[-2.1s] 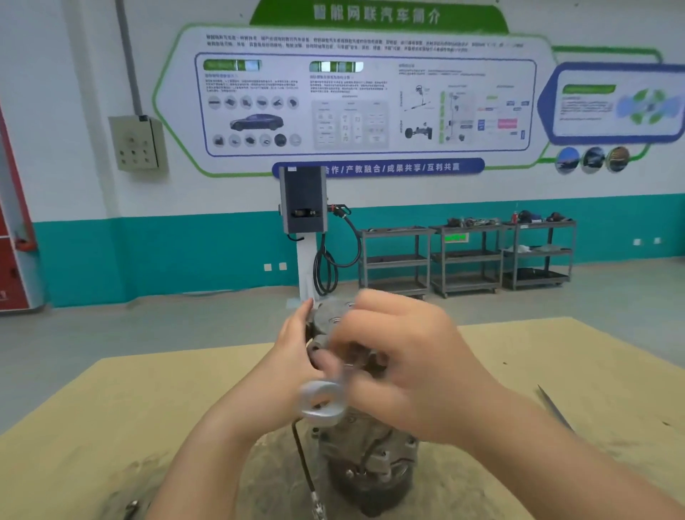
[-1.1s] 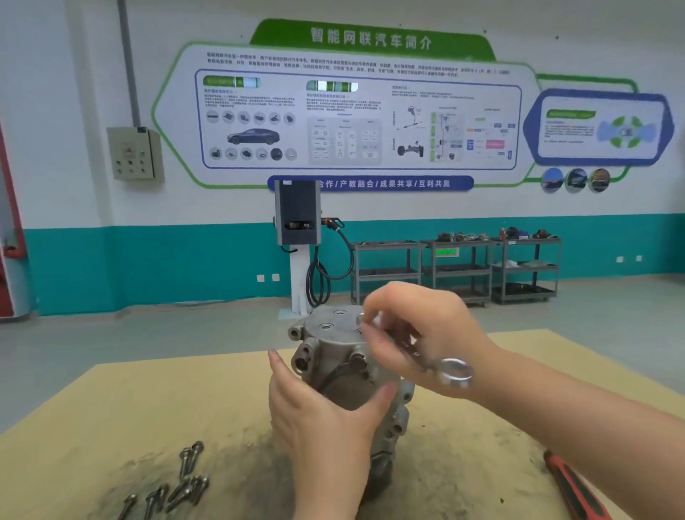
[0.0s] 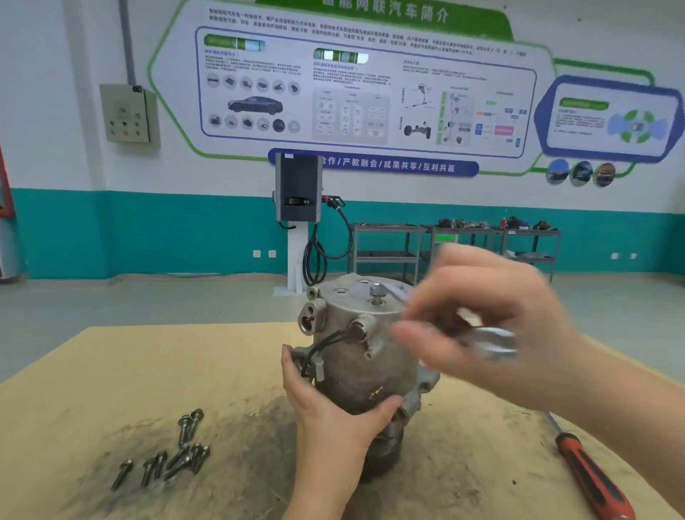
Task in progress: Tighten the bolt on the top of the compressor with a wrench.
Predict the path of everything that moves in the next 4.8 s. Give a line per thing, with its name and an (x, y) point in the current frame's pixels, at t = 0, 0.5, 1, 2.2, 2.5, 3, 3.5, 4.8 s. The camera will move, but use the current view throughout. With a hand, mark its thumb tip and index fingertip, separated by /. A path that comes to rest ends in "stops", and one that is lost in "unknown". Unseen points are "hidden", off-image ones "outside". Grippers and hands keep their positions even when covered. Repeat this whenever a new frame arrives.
silver offset ring wrench: (439, 316) (355, 260) (442, 322) (285, 299) (357, 263) (434, 323) (360, 263) (451, 280)
right hand: (386, 336)/(395, 337) (339, 258)/(339, 260) (411, 339)/(402, 332) (281, 300)/(288, 304) (342, 260)/(337, 260) (393, 304)/(386, 306) (348, 259)/(352, 262) (452, 264)/(448, 262)

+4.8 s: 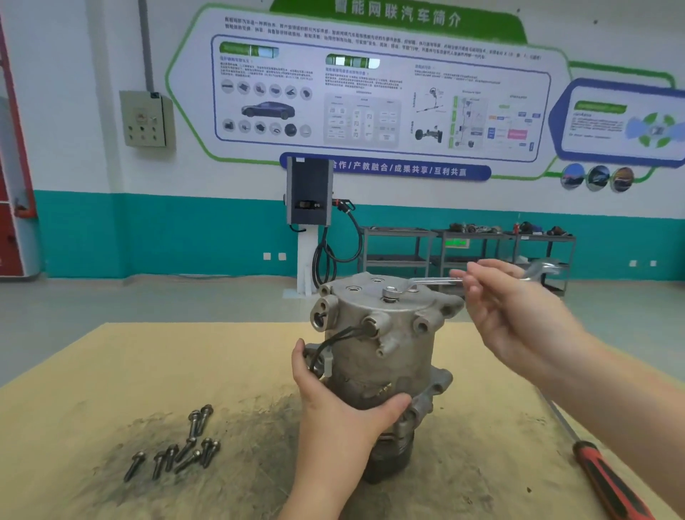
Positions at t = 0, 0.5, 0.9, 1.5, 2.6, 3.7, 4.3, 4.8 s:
silver offset ring wrench: (466, 280) (284, 280) (353, 264) (404, 273) (378, 264) (375, 263) (441, 273) (482, 245)
steel hex bolt: (391, 296) (389, 297) (388, 298) (389, 298) (394, 299) (389, 301) (386, 298) (440, 293)
right hand: (466, 263)/(462, 261) (288, 270)/(283, 276) (368, 261)/(362, 271) (399, 249)/(397, 259) (354, 262)/(364, 264) (366, 255)/(361, 269) (449, 266)/(441, 262) (480, 240)/(472, 233)

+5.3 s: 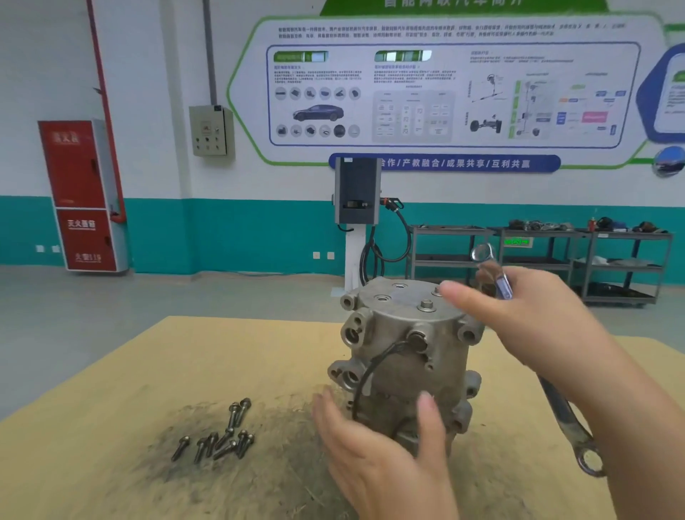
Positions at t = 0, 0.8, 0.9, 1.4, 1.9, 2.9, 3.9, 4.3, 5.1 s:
silver offset ring wrench: (538, 365) (563, 365) (568, 368) (549, 361) (559, 359) (547, 275) (475, 375) (416, 273) (362, 298)
grey metal compressor: (409, 375) (438, 391) (438, 391) (444, 388) (446, 386) (457, 389) (429, 406) stops
steel hex bolt: (242, 411) (242, 411) (242, 411) (308, 371) (448, 287) (451, 304) (461, 311) (465, 313) (468, 311)
right hand: (438, 278)/(469, 302) (452, 318)/(450, 300) (449, 329)/(446, 302) (439, 329)/(439, 311) (496, 267)/(488, 306) (581, 244)/(573, 241) (437, 335)/(422, 335) (390, 272)/(398, 280) (347, 301)/(347, 300)

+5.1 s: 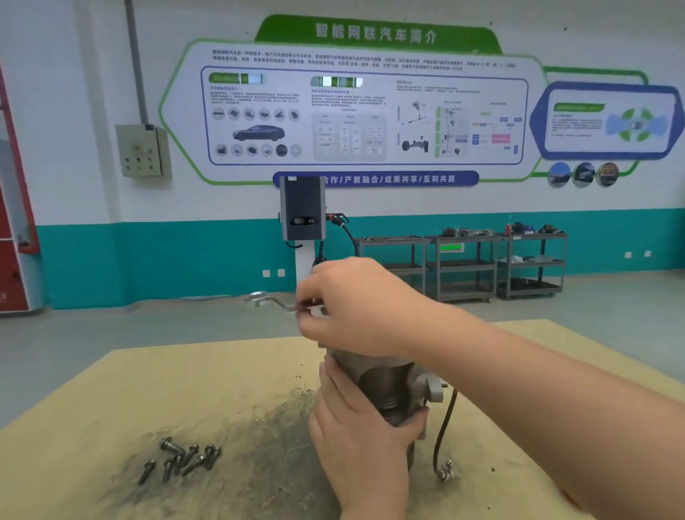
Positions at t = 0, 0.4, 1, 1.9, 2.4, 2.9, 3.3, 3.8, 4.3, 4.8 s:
silver offset ring wrench: (310, 307) (399, 280) (313, 303) (322, 313) (452, 288) (334, 277) (451, 288) (316, 295) (457, 293) (318, 294)
left hand: (448, 457)/(344, 386) (444, 446)/(341, 381) (441, 456)/(339, 384) (440, 452)/(339, 382) (436, 442)/(338, 379) (439, 452)/(339, 386) (435, 440)/(337, 378) stops
right hand: (298, 310)/(299, 310) (387, 268)/(381, 277) (306, 306)/(310, 308) (309, 309)/(319, 314) (442, 283)/(433, 278) (334, 280)/(339, 286) (444, 280)/(434, 279) (317, 302)/(320, 307) (449, 283)/(438, 280) (318, 300)/(324, 302)

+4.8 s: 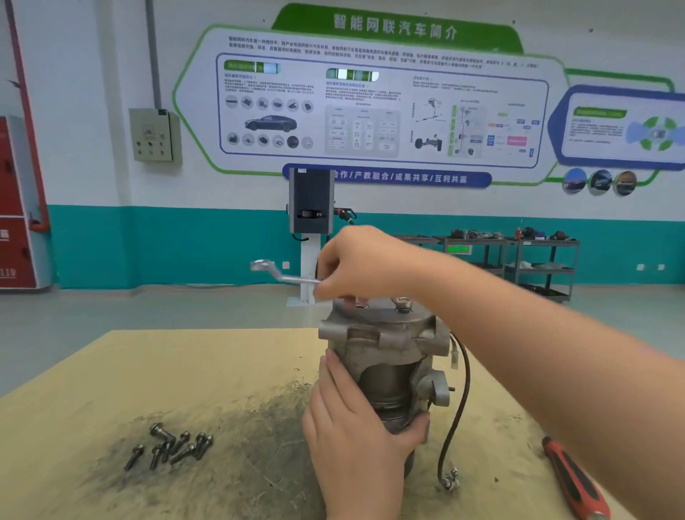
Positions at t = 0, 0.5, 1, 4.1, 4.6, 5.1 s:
silver offset ring wrench: (321, 282) (497, 307) (307, 277) (402, 226) (481, 430) (437, 417)
steel hex bolt: (404, 306) (409, 304) hidden (380, 290) stops
right hand: (321, 288)/(327, 292) (482, 302)/(487, 287) (312, 276)/(309, 276) (370, 205)/(370, 220) (450, 373)/(438, 372) (400, 356)/(388, 356)

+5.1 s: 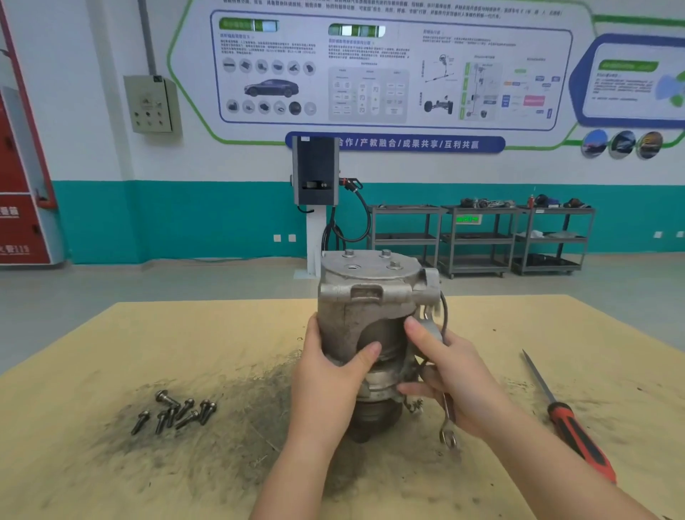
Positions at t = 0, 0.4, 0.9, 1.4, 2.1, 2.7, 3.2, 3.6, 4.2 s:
silver offset ring wrench: (441, 386) (429, 378) (430, 378) (431, 381) (479, 355) (468, 252) (437, 231) (432, 239) (357, 270)
grey metal compressor: (369, 343) (359, 334) (356, 331) (359, 331) (362, 329) (354, 332) (339, 334) (339, 337) (338, 343)
steel hex bolt: (168, 400) (168, 400) (166, 400) (219, 303) (348, 252) (352, 266) (352, 266) (358, 264) hidden
left hand: (378, 344)/(343, 309) (357, 333)/(329, 315) (158, 391)/(160, 393) (209, 288)/(215, 292) (360, 227)/(361, 236) (352, 235)/(299, 268) (343, 263)/(296, 243) (347, 284)/(295, 274) (363, 381)/(308, 312)
right hand: (403, 325)/(391, 325) (405, 322)/(394, 332) (429, 320)/(402, 332) (434, 322)/(406, 335) (486, 327)/(476, 319) (477, 218)/(460, 219) (441, 213)/(440, 217) (434, 223)/(441, 219) (313, 254)/(320, 260)

